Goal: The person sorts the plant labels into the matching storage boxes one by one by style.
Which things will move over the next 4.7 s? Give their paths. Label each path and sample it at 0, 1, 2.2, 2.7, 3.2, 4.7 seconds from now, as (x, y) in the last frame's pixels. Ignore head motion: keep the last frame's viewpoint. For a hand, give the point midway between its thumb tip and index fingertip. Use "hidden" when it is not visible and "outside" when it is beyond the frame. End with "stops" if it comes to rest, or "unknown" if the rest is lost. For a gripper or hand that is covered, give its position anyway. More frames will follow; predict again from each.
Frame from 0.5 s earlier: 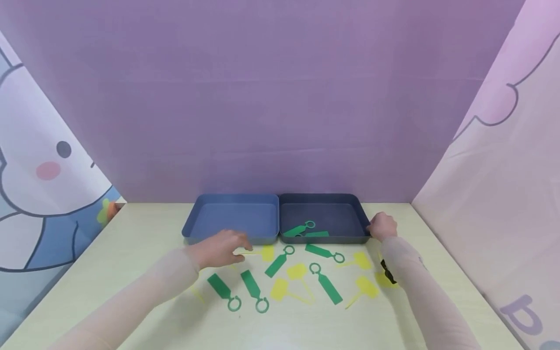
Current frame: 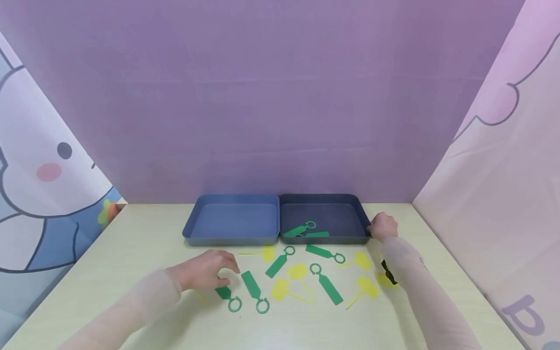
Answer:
green ring-top plant label: (224, 293) (224, 292) (225, 292) (225, 291) (232, 281) (297, 226)
left hand: (232, 279) (223, 294) (222, 295) (223, 292) (229, 281) (294, 226)

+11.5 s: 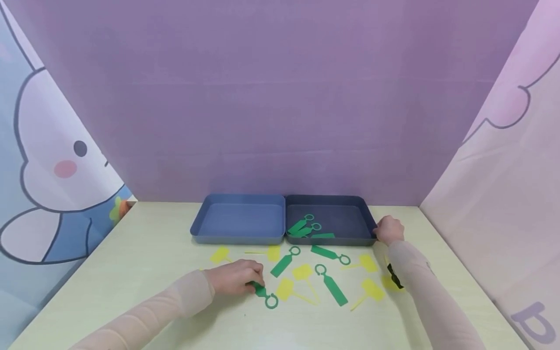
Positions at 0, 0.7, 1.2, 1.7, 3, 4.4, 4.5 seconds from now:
green ring-top plant label: (261, 291) (261, 290) (263, 288) (271, 280) (319, 232) (326, 226) (325, 227)
left hand: (258, 292) (258, 291) (258, 289) (268, 282) (314, 235) (321, 227) (320, 227)

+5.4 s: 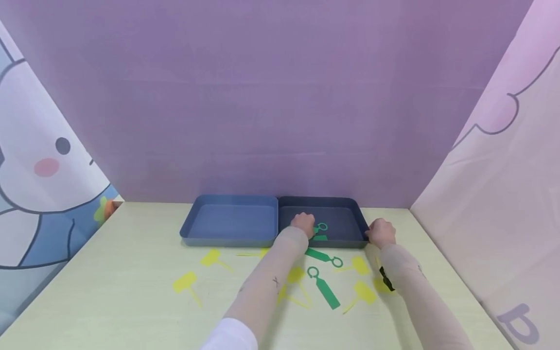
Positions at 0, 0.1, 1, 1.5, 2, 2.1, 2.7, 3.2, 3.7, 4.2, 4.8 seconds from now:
left hand: (310, 230) (309, 229) (307, 227) (303, 234) (290, 247) (287, 251) (277, 271) (276, 270) (276, 269) (278, 270) (281, 264)

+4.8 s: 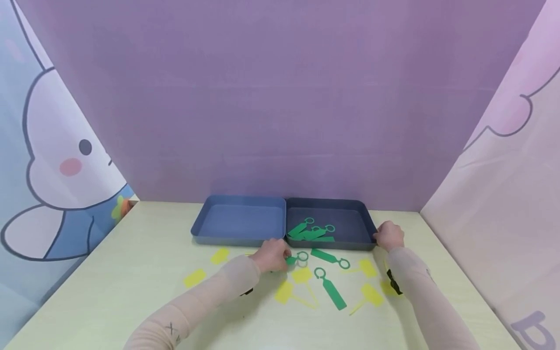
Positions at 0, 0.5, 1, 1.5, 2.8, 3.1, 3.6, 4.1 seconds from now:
green ring-top plant label: (291, 261) (302, 246) (310, 227) (305, 217) hidden (303, 212) (297, 219) (297, 219)
left hand: (288, 263) (298, 248) (302, 235) (299, 220) (299, 223) (299, 223) (300, 221) (308, 220)

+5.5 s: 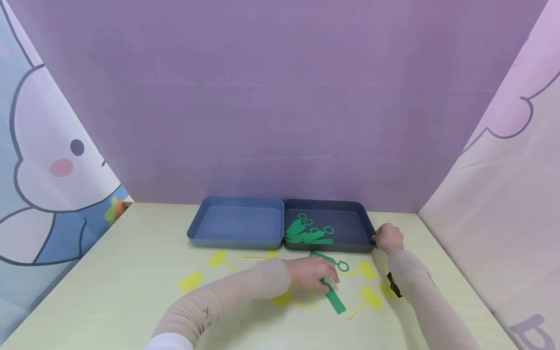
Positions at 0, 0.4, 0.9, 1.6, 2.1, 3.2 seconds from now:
green ring-top plant label: (332, 296) (332, 296) (333, 298) (333, 297) (334, 297) (329, 233)
left hand: (332, 288) (333, 299) (332, 301) (332, 300) (333, 299) (327, 239)

